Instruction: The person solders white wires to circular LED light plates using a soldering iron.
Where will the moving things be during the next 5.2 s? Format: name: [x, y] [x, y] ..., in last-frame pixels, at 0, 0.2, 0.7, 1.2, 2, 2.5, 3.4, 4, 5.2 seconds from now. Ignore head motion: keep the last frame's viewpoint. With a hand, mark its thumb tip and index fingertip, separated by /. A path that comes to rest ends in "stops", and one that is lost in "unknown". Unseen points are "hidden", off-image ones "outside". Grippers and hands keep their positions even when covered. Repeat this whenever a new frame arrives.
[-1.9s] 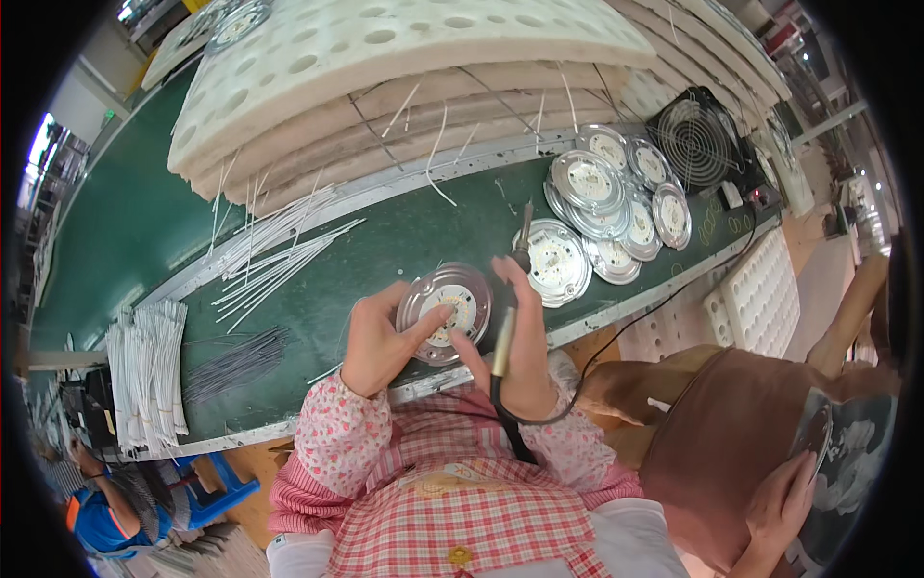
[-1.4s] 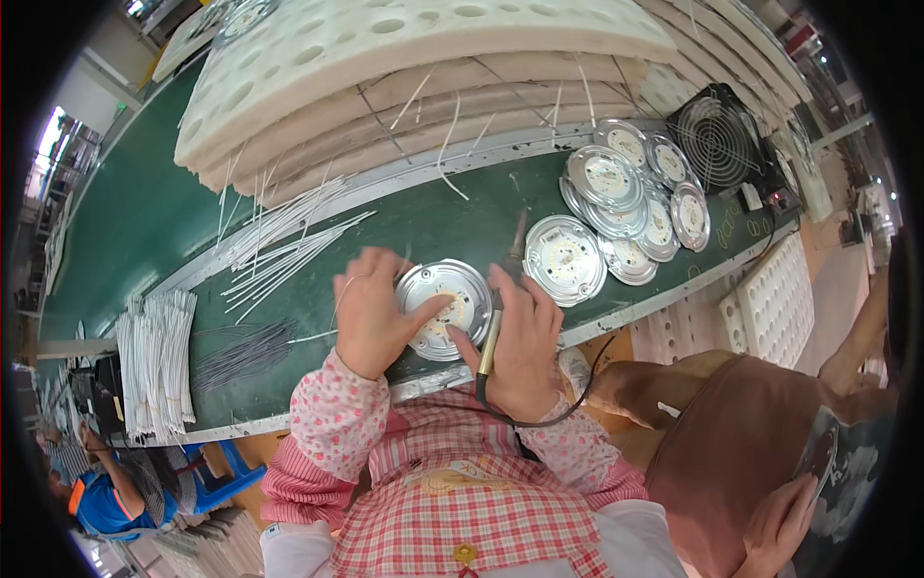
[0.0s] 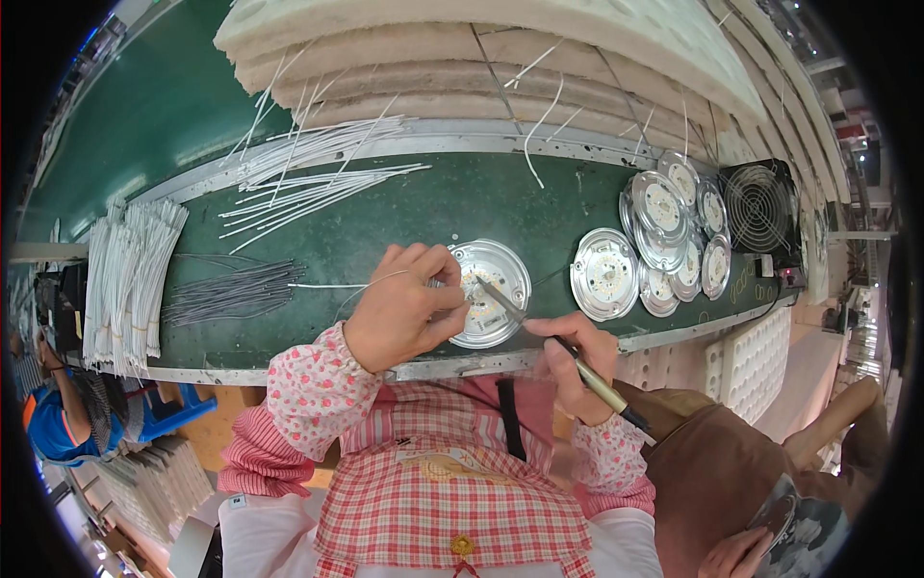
soldering iron: [566, 354] [571, 348] [531, 310] [569, 313] [574, 321] [608, 336] [609, 318] [579, 318] [579, 315]
round silver LED plate: [482, 293] [483, 294] [479, 293] [499, 278] [518, 313] [502, 302] outside stops
round silver LED plate: [605, 275] [605, 275] [605, 275] [605, 275] [605, 275] [605, 275] [605, 275] [534, 288] [549, 333]
thin silver solder wire: [381, 279] [387, 284] [372, 311] [373, 247] [385, 254] [372, 269] [281, 280] [240, 286] [417, 302]
white wire: [329, 286] [330, 286] [325, 286] hidden hidden [336, 295] [287, 123] [276, 23] [276, 23]
gray wire: hidden hidden hidden hidden hidden hidden hidden [287, 282] [483, 328]
left hand: [458, 316]/[450, 313] [457, 316]/[458, 306] [429, 310]/[471, 282] [444, 289]/[481, 265] [435, 297]/[506, 285] [434, 295]/[496, 282] [303, 34]/[331, 0] [304, 279]/[300, 272] [510, 338]/[527, 321]
right hand: [546, 344]/[533, 328] [559, 335]/[538, 321] [484, 335]/[546, 274] [492, 315]/[592, 265] [475, 358]/[594, 284] [518, 358]/[624, 304] [555, 328]/[619, 295] [533, 318]/[574, 279] [544, 411]/[565, 274]

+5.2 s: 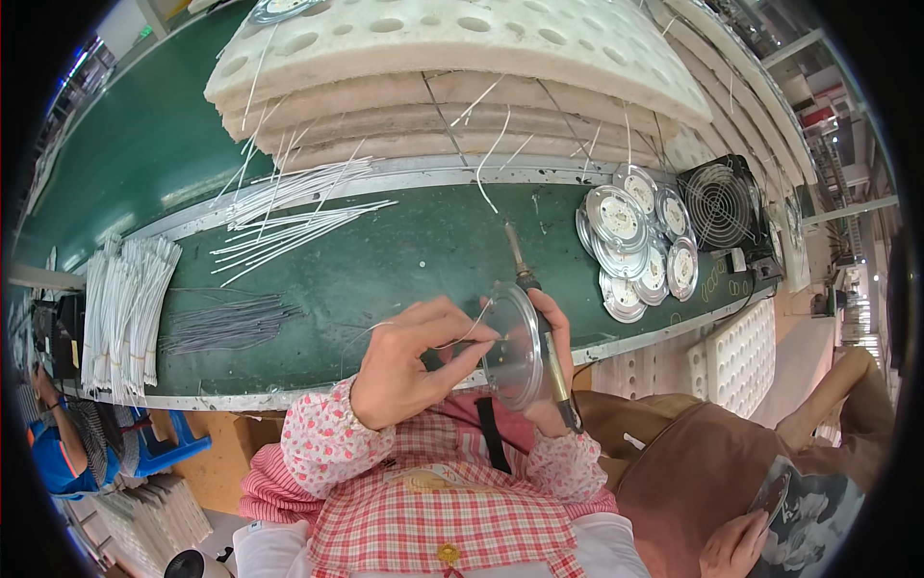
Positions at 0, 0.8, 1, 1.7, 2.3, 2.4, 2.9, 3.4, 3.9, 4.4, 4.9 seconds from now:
soldering iron: [541, 325] [535, 332] [504, 322] [538, 374] [541, 367] [538, 370] [526, 321] [528, 384] [517, 381] [508, 385] [536, 398]
round silver LED plate: [514, 345] [482, 362] [460, 335] [456, 319] [458, 318] [457, 320] [456, 320] [444, 310] stops
thin silver solder wire: [390, 324] [371, 335] [365, 311] [369, 314] [380, 309] [370, 319] [366, 341] [372, 320] [372, 318] [359, 301] [367, 303]
gray wire: [450, 344] [433, 349] hidden hidden hidden hidden hidden [331, 306] stops
left hand: [477, 351]/[490, 334] [456, 356]/[457, 340] [459, 339]/[438, 326] [435, 336]/[424, 335] [441, 329]/[442, 319] [432, 334]/[448, 314] [417, 342]/[451, 311] [431, 332]/[427, 322] [431, 331]/[428, 319] [429, 318]/[426, 310] [432, 315]/[424, 312]
right hand: [515, 416]/[528, 290] [447, 416]/[516, 312] [428, 375]/[496, 297] [523, 367]/[513, 349] [527, 353]/[511, 345] [525, 354]/[510, 346] [491, 345]/[516, 298] [514, 370]/[512, 355] [504, 365]/[498, 354] [494, 371]/[489, 359] [525, 390]/[523, 371]

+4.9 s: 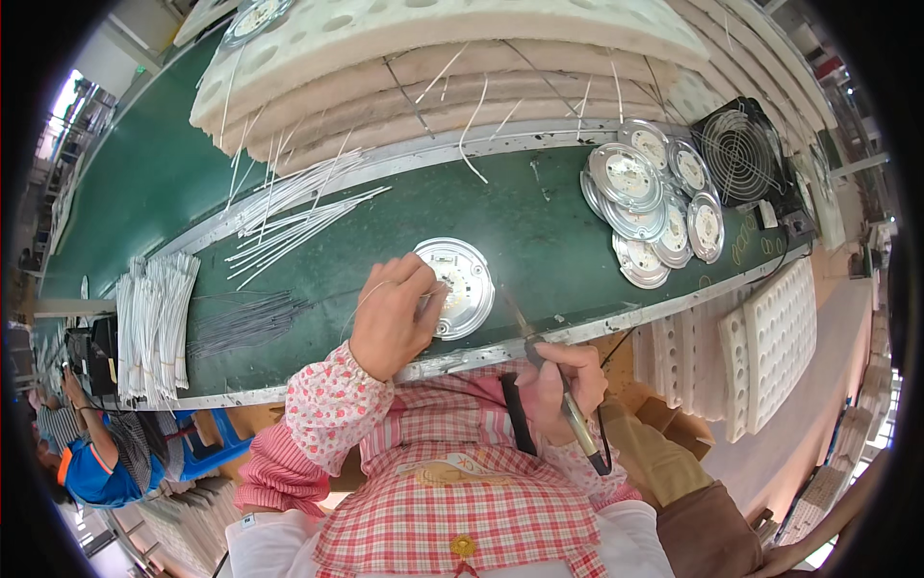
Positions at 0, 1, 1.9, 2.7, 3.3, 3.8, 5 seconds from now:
soldering iron: [552, 376] [508, 311] [537, 287] [535, 327] [501, 350] [564, 353] [510, 335]
round silver LED plate: [448, 289] [445, 286] [474, 255] [532, 294] stops
thin silver solder wire: [372, 290] [339, 318] [354, 270] [393, 343] hidden hidden [352, 253]
gray wire: [335, 295] hidden hidden [435, 227] stops
white wire: hidden hidden hidden hidden hidden [323, 288] [292, 302]
left hand: [439, 296]/[431, 294] [414, 340]/[400, 313] [448, 284]/[440, 256] [453, 357]/[439, 361] [351, 193]/[349, 190] [427, 249]/[426, 239] [415, 271]/[411, 269]
right hand: [539, 368]/[537, 348] [474, 330]/[499, 279] [479, 289]/[530, 249] [502, 339]/[510, 326] [488, 361]/[488, 327] [543, 351]/[541, 328] [500, 326]/[486, 308]

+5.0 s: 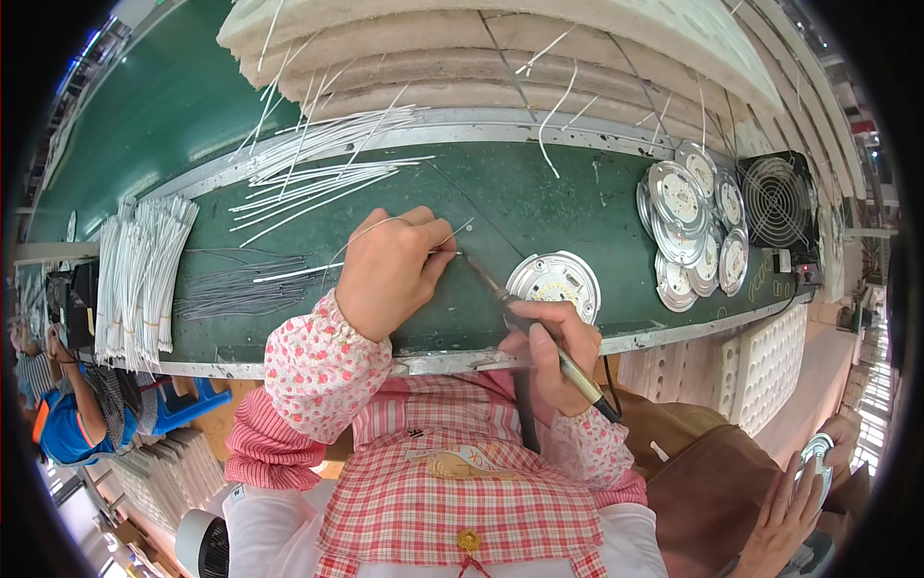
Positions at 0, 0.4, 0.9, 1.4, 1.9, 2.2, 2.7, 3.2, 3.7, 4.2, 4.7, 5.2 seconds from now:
soldering iron: [540, 338] [540, 340] [589, 327] [609, 324] [581, 348] [594, 305] [537, 292] [589, 351] [578, 369] [590, 353] [593, 360] [585, 304]
round silver LED plate: [553, 295] [553, 295] [547, 299] [552, 285] [540, 300] [505, 299] [489, 296] [500, 298] [502, 298] [503, 292] [501, 293] [518, 297]
thin silver solder wire: [378, 224] [369, 222] [358, 220] [439, 283] [443, 296] [411, 264] [393, 269] [410, 272] [414, 274] [424, 277] [404, 327] [386, 232]
gray wire: [476, 210] [476, 210] hidden hidden hidden [462, 396] hidden hidden hidden hidden [602, 270] [585, 177]
white wire: [303, 272] [300, 278] [295, 286] [383, 337] [376, 338] [368, 332] [355, 323] [344, 314] [342, 315] [347, 324] [341, 326] [338, 337]
right hand: [533, 328]/[518, 306] [533, 329]/[516, 309] [558, 354]/[572, 314] [571, 318]/[601, 297] [539, 333]/[572, 307] [499, 365]/[569, 275] [467, 346]/[540, 247] [556, 343]/[562, 324] [560, 358]/[549, 345] [576, 335]/[558, 325] [586, 340]/[567, 324] [503, 344]/[585, 260]

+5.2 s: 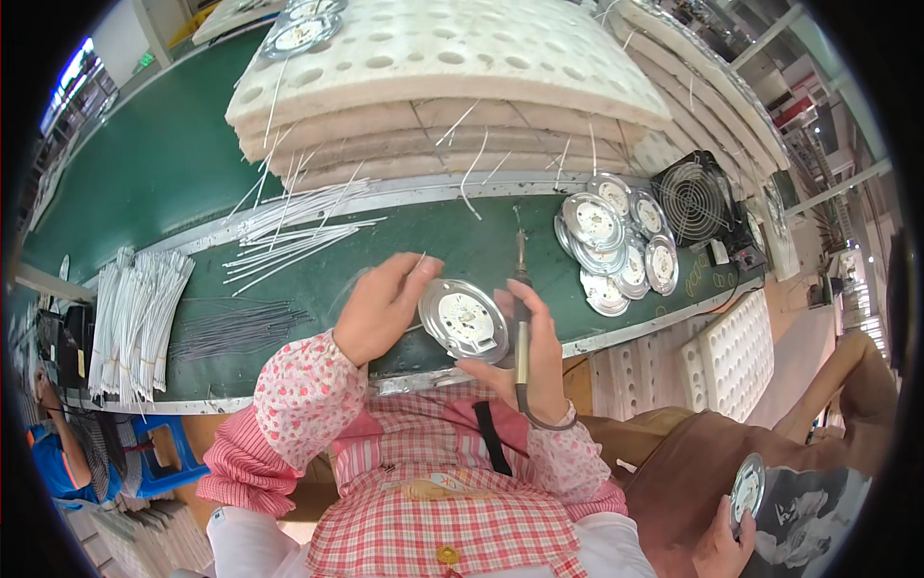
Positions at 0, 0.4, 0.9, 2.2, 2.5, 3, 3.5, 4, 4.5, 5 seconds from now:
soldering iron: [521, 321] [572, 312] [640, 298] [618, 291] [601, 304] [607, 245] [485, 358] [513, 295] [519, 314] [514, 316]
round silver LED plate: [463, 322] [424, 143] [310, 53] outside stops
round silver LED plate: [592, 221] [592, 221] [592, 221] [592, 221] [592, 221] [586, 231] [472, 299] [480, 306] [493, 331] [491, 330]
thin silver solder wire: [354, 280] hidden hidden hidden hidden [324, 377] [359, 381] [228, 326] [374, 311] [371, 312]
gray wire: [513, 229] [481, 158] [432, 64] hidden outside hidden hidden hidden hidden hidden
gray wire: hidden hidden hidden hidden hidden hidden hidden [280, 319] [459, 324] [451, 324]
left hand: [439, 290]/[444, 267] [412, 134]/[402, 115] [301, 30]/[302, 21] outside [267, 309]/[264, 310] [397, 357]/[390, 359] [414, 387]/[405, 383] [287, 314]/[286, 305] [461, 333]/[466, 318] [455, 336]/[462, 320]
right hand: [458, 367]/[515, 284] [497, 344]/[571, 277] [605, 300]/[647, 271] [581, 306]/[623, 271] [568, 312]/[602, 282] [555, 248]/[609, 222] [459, 375]/[466, 362] [461, 352]/[494, 275] [483, 395]/[508, 294] [504, 383]/[491, 293]

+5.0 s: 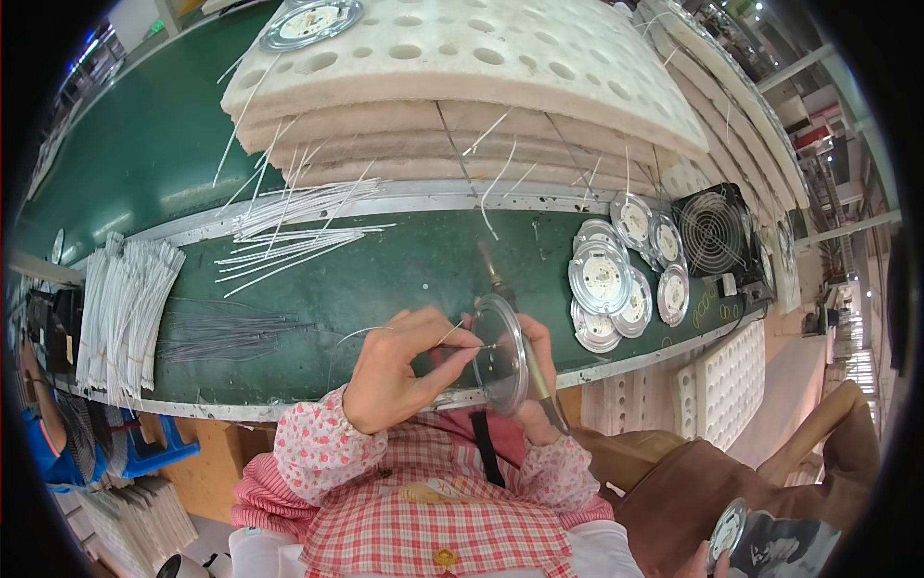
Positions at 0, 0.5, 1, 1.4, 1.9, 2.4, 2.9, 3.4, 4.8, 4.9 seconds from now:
soldering iron: [525, 344] [519, 338] [523, 358] [533, 386] [539, 372] [517, 342] [497, 397] [544, 350] [510, 333] [511, 341]
round silver LED plate: [500, 354] [470, 354] [448, 338] [454, 336] [455, 335] [452, 337] [452, 391] [499, 318] [465, 335] [464, 337]
thin silver solder wire: [375, 328] [350, 338] [326, 327] [361, 336] [371, 332] [364, 375] [382, 351] [404, 323] [365, 322] [371, 312]
gray wire: [459, 347] [425, 345] [396, 343] [320, 359] [311, 358] hidden hidden hidden hidden hidden
white wire: hidden hidden hidden hidden hidden hidden [371, 232] [359, 375] [331, 372] [329, 372]
left hand: [462, 359]/[472, 344] [452, 357]/[448, 350] [398, 315]/[387, 309] [434, 351]/[429, 347] [434, 345]/[437, 334] [419, 361]/[443, 328] [365, 229]/[360, 221] [477, 341]/[479, 330] [464, 335]/[439, 321] [460, 324]/[437, 294]
right hand: [511, 415]/[501, 313] [436, 407]/[496, 324] [480, 379]/[504, 341] [520, 381]/[504, 360] [537, 358]/[513, 353] [489, 364]/[502, 328] [479, 411]/[488, 381] [508, 349]/[530, 320] [445, 371]/[511, 297] [457, 369]/[511, 305]

